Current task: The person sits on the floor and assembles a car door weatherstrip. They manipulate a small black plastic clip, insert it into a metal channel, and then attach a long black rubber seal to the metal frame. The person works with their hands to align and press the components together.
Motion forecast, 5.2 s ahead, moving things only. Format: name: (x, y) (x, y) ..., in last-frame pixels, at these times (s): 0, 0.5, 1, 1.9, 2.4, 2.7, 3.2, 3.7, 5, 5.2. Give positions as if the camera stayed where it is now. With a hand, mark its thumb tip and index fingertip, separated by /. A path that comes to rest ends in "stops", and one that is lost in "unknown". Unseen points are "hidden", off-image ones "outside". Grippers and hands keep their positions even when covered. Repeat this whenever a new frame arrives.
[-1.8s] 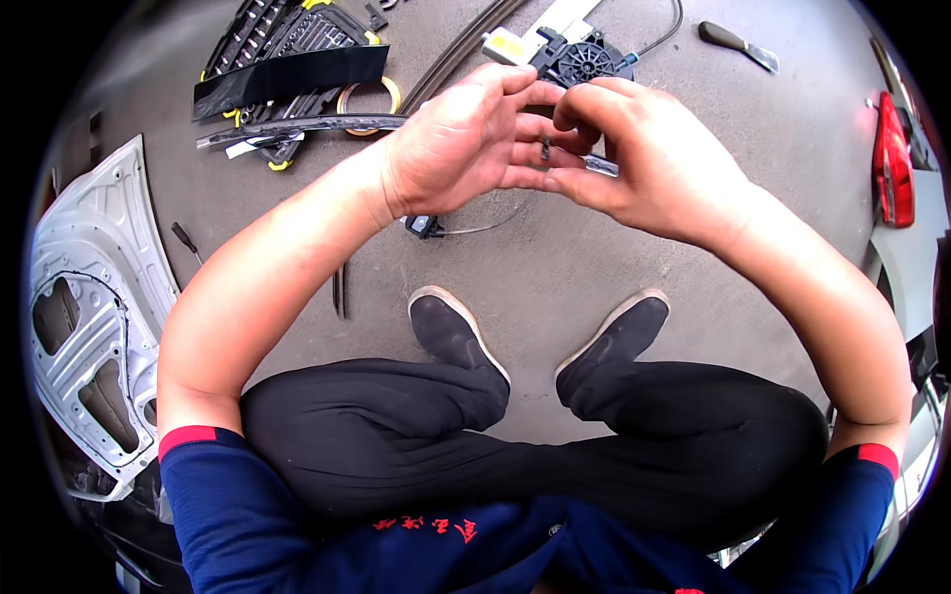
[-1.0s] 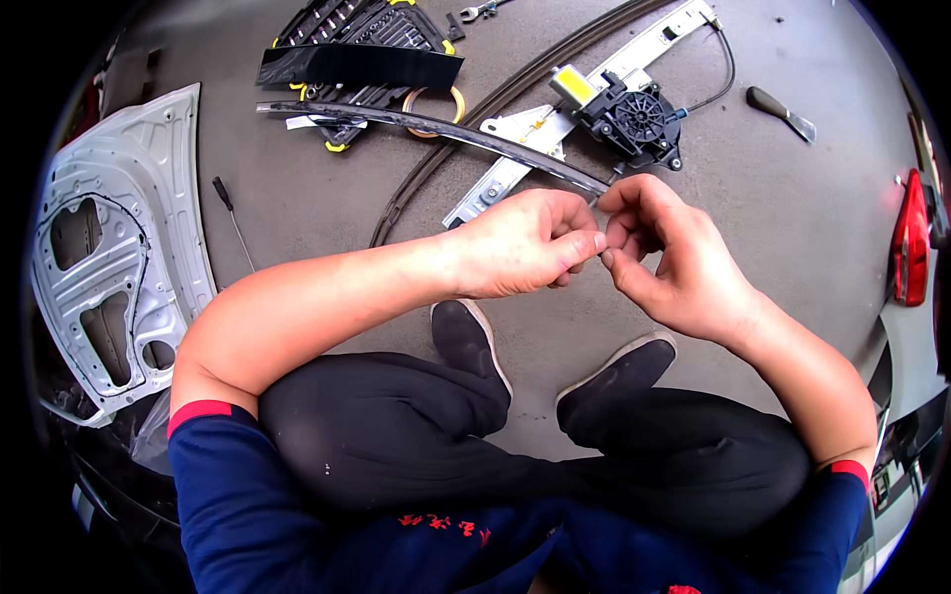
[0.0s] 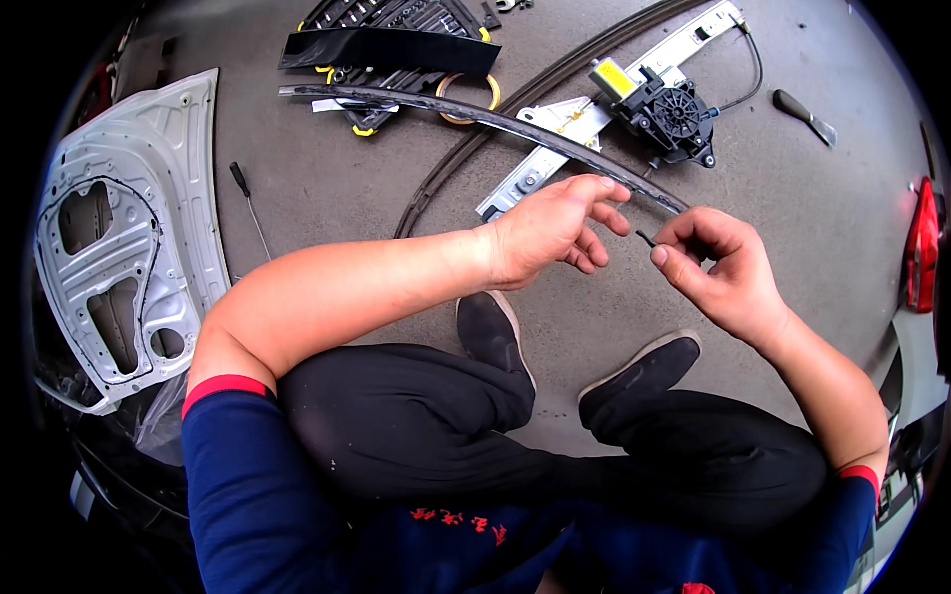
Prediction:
small piece of black sealant putty: (646, 239) (632, 251) (638, 248) (631, 249) (650, 234) (647, 240) (639, 242) (653, 239) (645, 259) (639, 263)
left hand: (614, 184)/(629, 206) (636, 237)/(629, 256) (621, 206)/(636, 244) (632, 250)/(623, 250) (635, 227)/(643, 232) (631, 217)/(635, 216) (632, 242)/(626, 247) (639, 236)/(641, 235) (632, 265)/(629, 259) (629, 271)/(621, 266)
right hand: (660, 254)/(667, 250) (642, 259)/(655, 243) (650, 266)/(659, 253) (641, 261)/(646, 251) (666, 245)/(664, 246) (666, 255)/(667, 251) (648, 264)/(642, 227) (669, 250)/(669, 245) (657, 269)/(651, 203) (655, 274)/(638, 234)

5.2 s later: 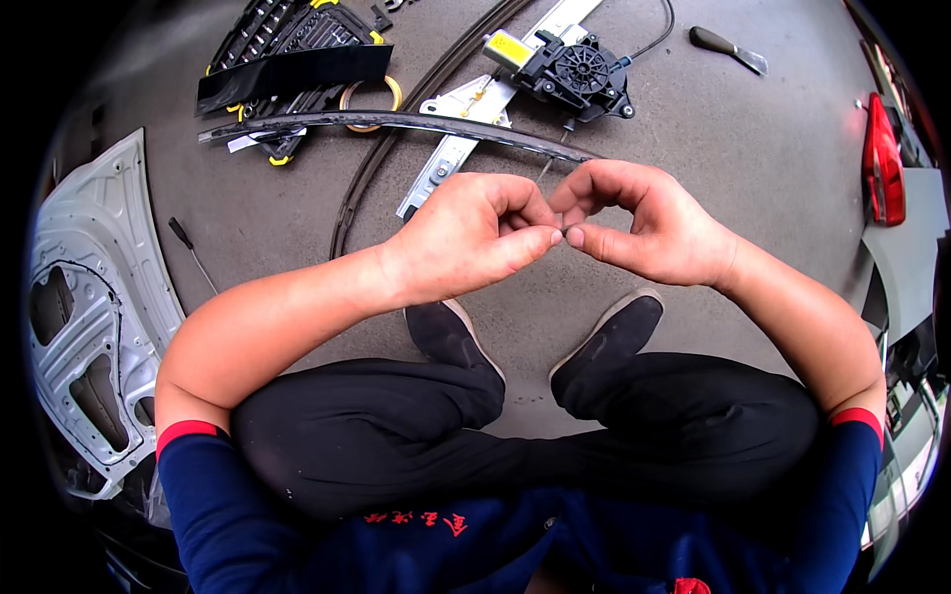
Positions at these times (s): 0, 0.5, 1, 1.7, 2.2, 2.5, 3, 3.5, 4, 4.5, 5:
small piece of black sealant putty: (563, 232) (569, 234) (572, 234) (576, 234) (579, 240) (581, 241) (580, 236) (572, 232) (565, 227) (568, 221) (575, 228)
left hand: (553, 242)/(546, 238) (561, 240)/(566, 209) (568, 235)/(564, 234) (549, 212)/(555, 206) (554, 252)/(555, 234) (555, 229)/(570, 205) (556, 246)/(561, 224) (554, 243)/(562, 223) (547, 232)/(542, 232) (536, 217)/(566, 174) (554, 241)/(545, 227)
right hand: (582, 239)/(555, 201) (588, 239)/(565, 195) (578, 238)/(568, 206) (599, 243)/(580, 218) (604, 242)/(586, 205) (612, 243)/(588, 203) (599, 235)/(589, 204) (591, 239)/(583, 208) (590, 224)/(582, 228) (597, 232)/(599, 234) (592, 239)/(598, 239)

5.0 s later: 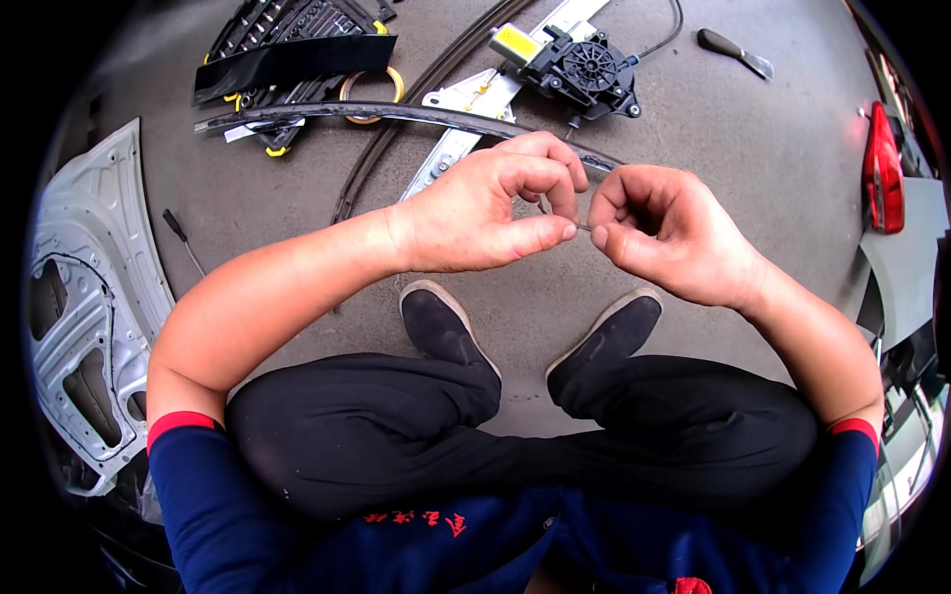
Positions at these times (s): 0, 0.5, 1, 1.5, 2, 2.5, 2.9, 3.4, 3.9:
small piece of black sealant putty: (582, 227) (576, 216) (535, 222) (459, 218) (477, 165) (480, 118) stops
left hand: (561, 239)/(551, 225) (560, 226)/(554, 217) (520, 243)/(525, 211) (456, 253)/(457, 221) (442, 157)/(449, 151) (449, 120)/(443, 110) (457, 119)/(455, 107) (454, 116)/(446, 104) (458, 115)/(429, 103)
right hand: (599, 239)/(605, 239) (590, 220)/(596, 226) (566, 229)/(575, 233) (506, 225)/(509, 224) (522, 187)/(527, 183) (517, 135)/(530, 137) (528, 139)/(541, 143) (525, 136)/(541, 139) (534, 137)/(542, 128)

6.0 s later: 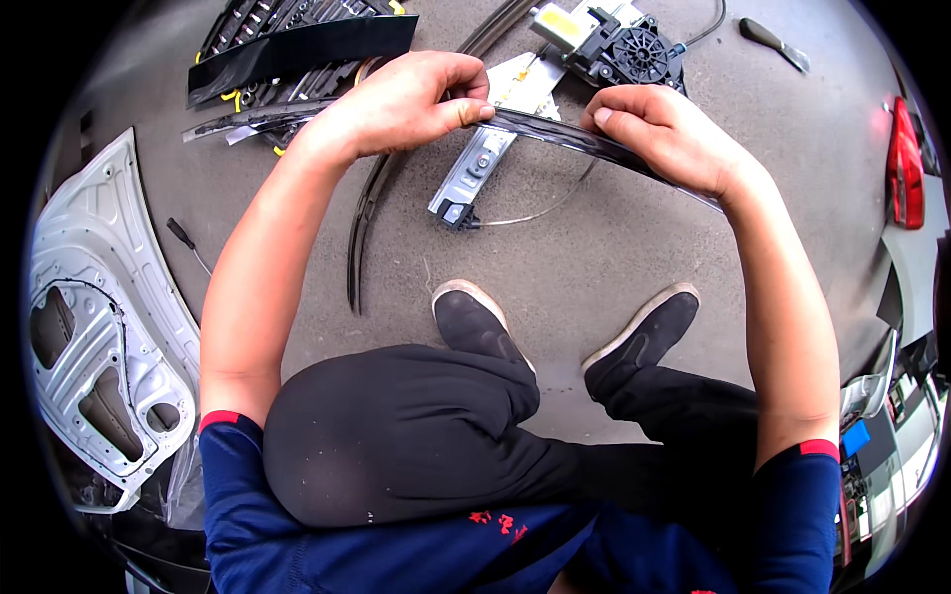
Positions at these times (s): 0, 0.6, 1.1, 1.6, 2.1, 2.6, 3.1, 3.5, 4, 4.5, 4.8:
long curved black trim strip with metal channel: (504, 120) (520, 137) (568, 161) (572, 160) (563, 170) (554, 167) (558, 171) (552, 174) (563, 178) (573, 193) (587, 195)
left hand: (489, 112)/(465, 103) (513, 129)/(484, 121) (551, 142)/(527, 133) (558, 149)/(535, 143) (544, 159)/(544, 163) (529, 158)/(544, 158) (535, 163)/(530, 178) (540, 167)/(542, 183) (543, 177)/(546, 194) (563, 180)/(563, 205) (588, 172)/(569, 210)
right hand: (593, 122)/(589, 119) (586, 141)/(578, 138) (600, 163)/(579, 156) (613, 165)/(591, 159) (611, 175)/(594, 171) (605, 165)/(601, 158) (615, 173)/(609, 162) (619, 170)/(611, 156) (645, 209)/(603, 174) (655, 207)/(627, 188) (669, 208)/(647, 182)

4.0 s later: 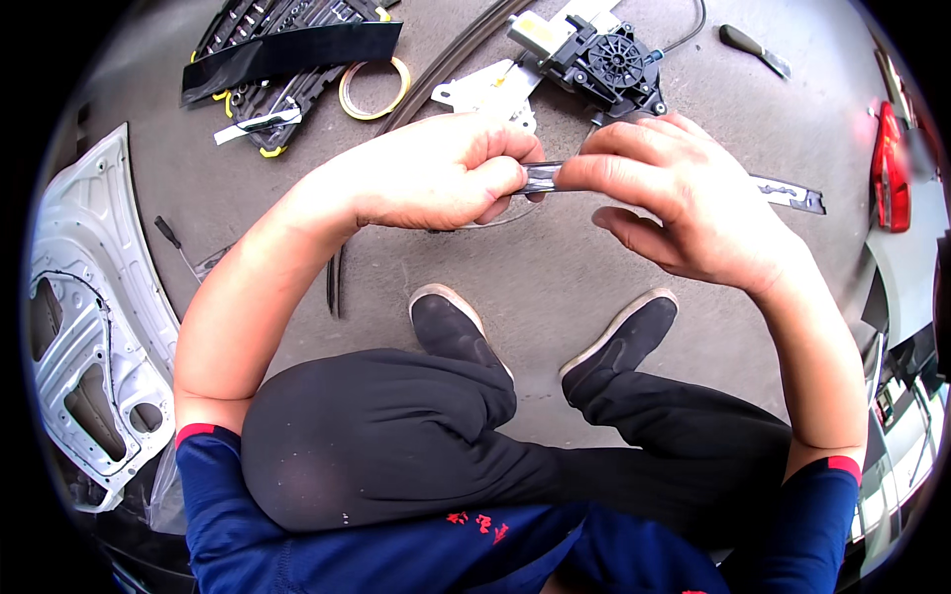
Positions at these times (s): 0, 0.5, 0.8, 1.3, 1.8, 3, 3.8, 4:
long curved black trim strip with metal channel: (536, 178) (545, 193) (559, 194) (582, 194) (596, 196) (583, 189) (629, 185) (615, 191)
left hand: (517, 177)/(521, 195) (535, 180)/(537, 205) (560, 171)/(541, 209) (575, 178)/(551, 199) (588, 177)/(578, 211) (584, 156)/(570, 205) (599, 177)/(606, 205) (608, 175)/(608, 207)
right hand: (617, 209)/(574, 173) (626, 206)/(598, 188) (640, 207)/(617, 181) (638, 215)/(617, 186) (645, 205)/(632, 178) (656, 193)/(649, 167) (655, 229)/(640, 192) (655, 218)/(645, 189)

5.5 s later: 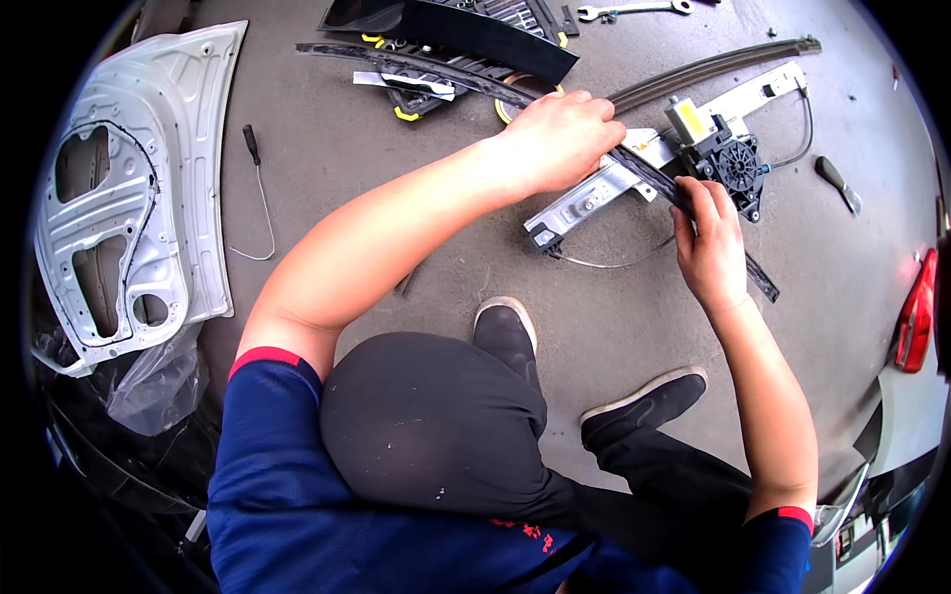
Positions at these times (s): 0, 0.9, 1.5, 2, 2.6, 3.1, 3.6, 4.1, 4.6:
long curved black trim strip with metal channel: (624, 154) (576, 127) (554, 117) stops
white backing paper strip with black sealant: (403, 85) (408, 85) (401, 165) (337, 318) (362, 336) (342, 279) (340, 240) (319, 174) (319, 1)
left hand: (593, 151)/(605, 135) (367, 78)/(369, 85) (307, 137)/(343, 138) (280, 344)/(326, 319) (375, 324)/(424, 326) (379, 266)/(405, 265) (380, 239)/(409, 242) (332, 185)/(341, 191) (336, 20)/(358, 28)
right hand: (681, 212)/(683, 181) (666, 204)/(669, 176) (549, 234)/(542, 185) (438, 379)/(438, 352) (450, 345)/(453, 331) (436, 296)/(438, 272) (413, 281)/(416, 254) unknown

